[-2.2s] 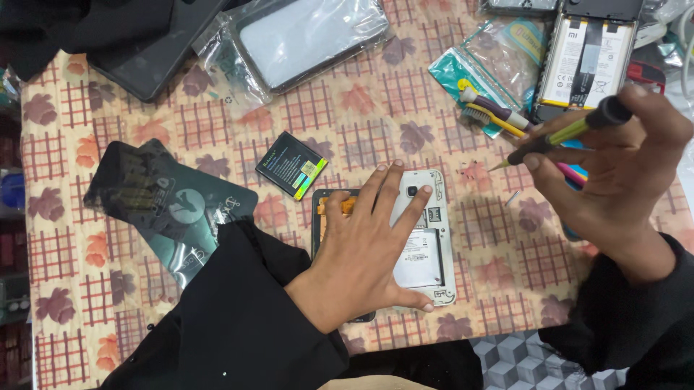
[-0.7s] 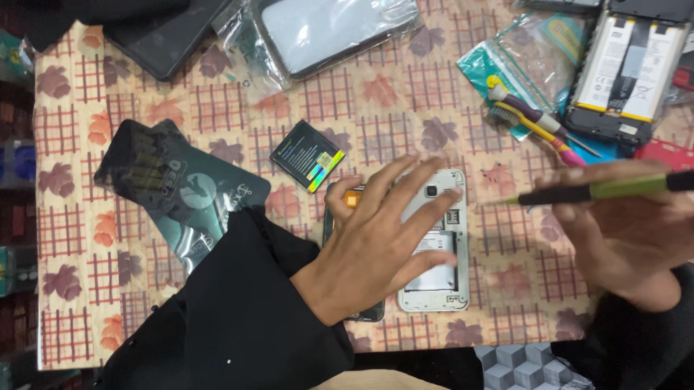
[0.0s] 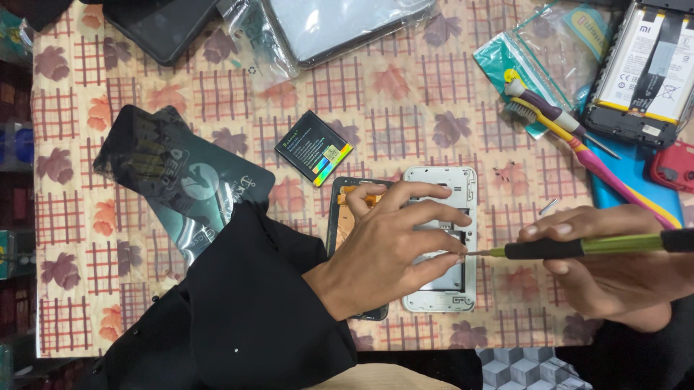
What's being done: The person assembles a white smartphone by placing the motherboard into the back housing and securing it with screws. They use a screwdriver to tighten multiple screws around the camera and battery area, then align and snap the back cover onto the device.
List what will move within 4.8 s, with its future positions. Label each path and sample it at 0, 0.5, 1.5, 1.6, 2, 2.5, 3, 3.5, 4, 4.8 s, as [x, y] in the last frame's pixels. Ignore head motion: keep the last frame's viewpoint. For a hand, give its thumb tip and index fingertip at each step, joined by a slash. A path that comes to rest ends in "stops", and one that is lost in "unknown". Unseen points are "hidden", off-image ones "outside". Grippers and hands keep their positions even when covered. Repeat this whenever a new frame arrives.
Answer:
green and black screwdriver: [596, 246] [576, 296] [551, 259] [548, 267] [555, 251] [544, 265] [555, 237] [594, 263] [583, 259] [593, 180]
left hand: [451, 261]/[452, 258] [450, 265]/[451, 256] [445, 293]/[450, 208] [446, 290]/[450, 207] [446, 288]/[450, 204] [436, 310]/[450, 202] [436, 310]/[450, 203] [438, 315]/[450, 204] [440, 307]/[454, 205] [443, 307]/[446, 200]
right hand: [550, 249]/[685, 241] [520, 298]/[523, 267] [525, 279]/[514, 228] [549, 281]/[519, 245] [512, 286]/[504, 230] [552, 274]/[500, 238] [595, 280]/[519, 237] [523, 263]/[549, 240] [511, 254]/[532, 227] [544, 185]/[645, 148]

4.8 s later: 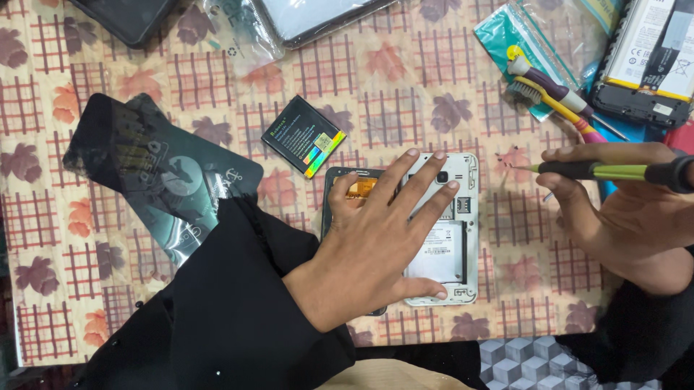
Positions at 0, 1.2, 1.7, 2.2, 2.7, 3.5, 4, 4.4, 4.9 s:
green and black screwdriver: [609, 171] [613, 254] [609, 272] [596, 293] [603, 301] [607, 307] [604, 313] [596, 329] [556, 354]
left hand: [441, 301]/[446, 190] [457, 270]/[462, 240] [453, 267]/[454, 260] [448, 267]/[448, 261] [452, 267]/[453, 260] [453, 268]/[451, 263] [452, 267]/[451, 263] [450, 270]/[458, 243] [450, 295]/[455, 238]
right hand: [553, 173]/[676, 140] [553, 255]/[572, 231] [549, 280]/[557, 254] [547, 299]/[547, 265] [565, 319]/[548, 278] [560, 314]/[555, 291] [556, 322]/[552, 294] [550, 333]/[548, 319] [554, 357]/[516, 342]

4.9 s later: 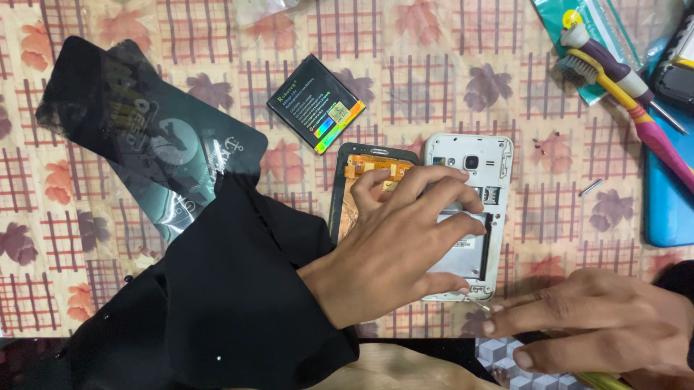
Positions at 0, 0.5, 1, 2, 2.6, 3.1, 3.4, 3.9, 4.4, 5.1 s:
green and black screwdriver: [575, 370] [569, 372] [541, 365] [572, 368] outside outside outside outside outside outside
left hand: [462, 295]/[474, 235] [462, 296]/[468, 235] [458, 293]/[469, 234] [462, 305]/[473, 251] [541, 222]/[533, 214] [529, 173]/[547, 160] [529, 183]/[521, 177] [519, 187]/[509, 182] stops
right hand: [572, 373]/[531, 353] [628, 381]/[525, 353] [546, 362]/[520, 340] [558, 372]/[548, 341] [666, 181]/outside [661, 179]/outside [651, 179]/outside [622, 194]/outside [626, 196]/outside [611, 205]/outside

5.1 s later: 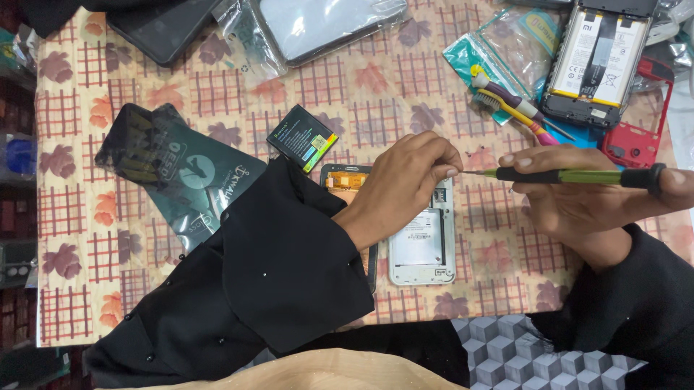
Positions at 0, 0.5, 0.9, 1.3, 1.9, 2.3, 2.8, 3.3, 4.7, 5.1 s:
green and black screwdriver: [573, 177] [569, 181] [515, 276] [514, 298] [472, 319] [474, 307] [461, 346] [455, 336] [562, 260] [562, 262]
left hand: [455, 170]/[451, 167] [448, 158]/[459, 161] [441, 141]/[453, 144] [446, 138]/[452, 142] [445, 140]/[451, 143] [449, 144]/[454, 149] [455, 158]/[453, 154] [463, 151]/[470, 149] [418, 234]/[424, 234] [422, 238]/[423, 236]
right hand: [523, 170]/[648, 174] [536, 179]/[628, 186] [568, 270]/[470, 279] [540, 299]/[471, 295] [517, 336]/[443, 307] [520, 333]/[454, 301] [452, 369]/[436, 316] [469, 361]/[441, 312] [502, 281]/[507, 243] [524, 276]/[514, 243]

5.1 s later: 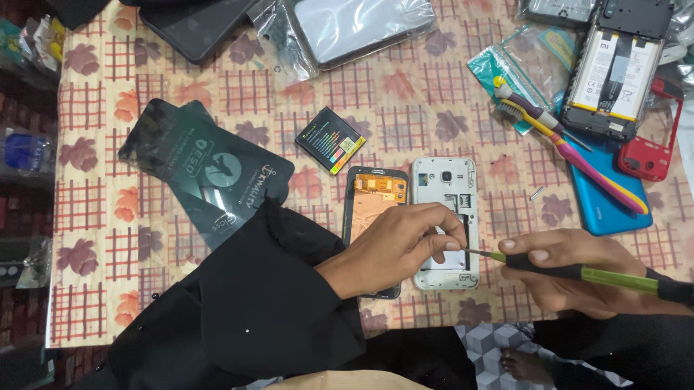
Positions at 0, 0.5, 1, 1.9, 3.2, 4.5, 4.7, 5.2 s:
green and black screwdriver: [588, 274] [588, 291] [582, 286] [584, 298] [484, 304] [491, 315] [495, 310] [487, 322]
left hand: [453, 244]/[452, 242] [458, 247]/[457, 245] [455, 242]/[457, 238] [442, 246]/[457, 242] [455, 235]/[466, 218] [457, 229]/[466, 214] [459, 229]/[467, 186] [460, 232]/[463, 182]
right hand: [547, 287]/[539, 254] [545, 303]/[542, 265] [531, 298]/[529, 260] [528, 287]/[538, 270] [529, 314]/[462, 299] [527, 331]/[466, 287] [542, 335]/[477, 295] [473, 340]/[460, 303]

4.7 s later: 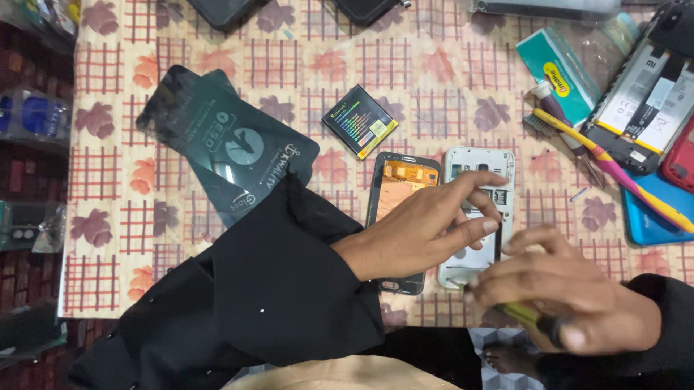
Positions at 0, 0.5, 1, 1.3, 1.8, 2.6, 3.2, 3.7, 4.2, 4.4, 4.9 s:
green and black screwdriver: [518, 312] [512, 325] [488, 320] [506, 321] [663, 161] [575, 146] [575, 236] [561, 247] [642, 235] [642, 257] [641, 286]
left hand: [490, 226]/[501, 182] [491, 230]/[498, 177] [484, 227]/[490, 175] [487, 225]/[496, 172] [481, 224]/[487, 173] [478, 227]/[494, 173] [489, 233]/[502, 215] [491, 242]/[496, 232] [489, 236]/[490, 232] stops
right hand: [568, 343]/[498, 295] [493, 341]/[486, 303] [540, 339]/[487, 287] [553, 357]/[483, 289] [620, 176]/[622, 151] [544, 162]/[558, 121] [526, 243]/[563, 213] [510, 245]/[549, 226] [616, 245]/[637, 221] [621, 257]/[643, 239] [617, 270]/[636, 239]

